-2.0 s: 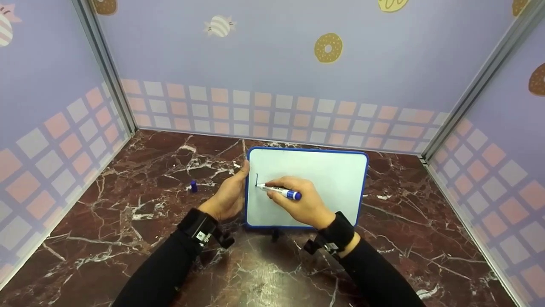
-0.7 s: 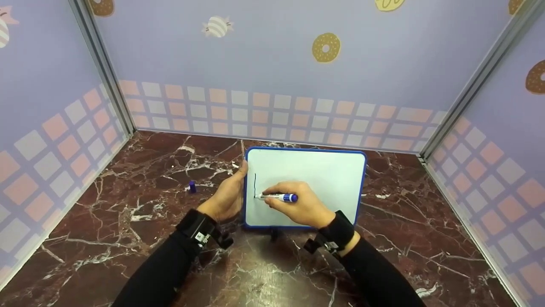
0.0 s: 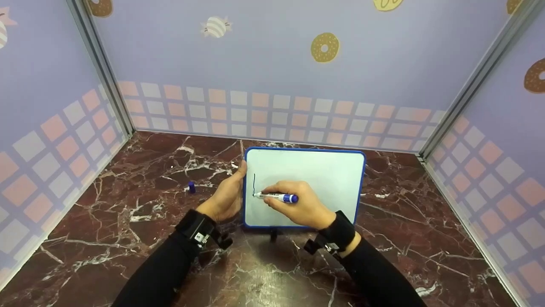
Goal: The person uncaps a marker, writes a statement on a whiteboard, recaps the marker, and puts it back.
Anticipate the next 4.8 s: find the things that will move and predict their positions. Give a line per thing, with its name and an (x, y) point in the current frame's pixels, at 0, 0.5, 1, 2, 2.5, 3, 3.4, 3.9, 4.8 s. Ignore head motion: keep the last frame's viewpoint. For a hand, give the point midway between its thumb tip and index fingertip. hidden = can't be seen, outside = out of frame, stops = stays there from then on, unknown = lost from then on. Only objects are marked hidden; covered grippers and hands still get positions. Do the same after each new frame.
blue and white whiteboard marker: (276, 197) (277, 192) (276, 191) (276, 191) (279, 191) (282, 189) (285, 188) (286, 188) (287, 184)
right hand: (260, 194) (262, 189) (261, 187) (262, 187) (264, 186) (267, 185) (269, 184) (270, 184) (273, 179)

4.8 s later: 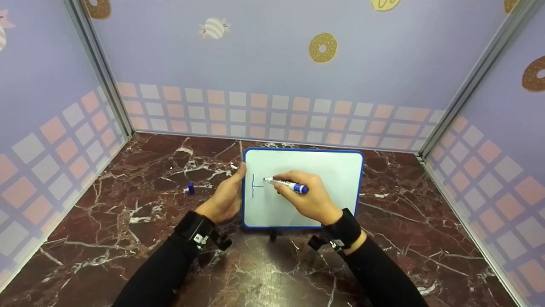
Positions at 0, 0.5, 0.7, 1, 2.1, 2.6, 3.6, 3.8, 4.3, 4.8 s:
blue and white whiteboard marker: (286, 184) (287, 183) (287, 183) (286, 183) (286, 189) (285, 190) (282, 196) (282, 196) (285, 192) (290, 188)
right hand: (271, 179) (271, 178) (271, 178) (271, 178) (270, 185) (269, 187) (267, 193) (267, 193) (269, 190) (276, 185)

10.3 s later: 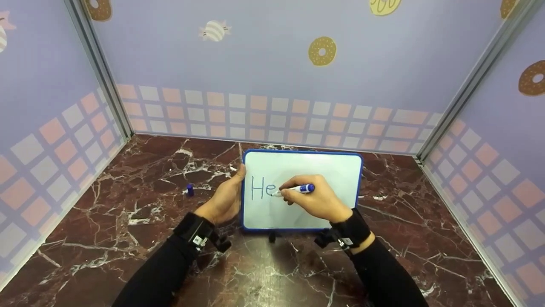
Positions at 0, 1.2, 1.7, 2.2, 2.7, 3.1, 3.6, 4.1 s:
blue and white whiteboard marker: (295, 190) (302, 182) (302, 181) (302, 182) (300, 184) (300, 185) (299, 188) (298, 190)
right hand: (278, 188) (287, 178) (286, 177) (286, 177) (285, 180) (285, 182) (283, 185) (282, 188)

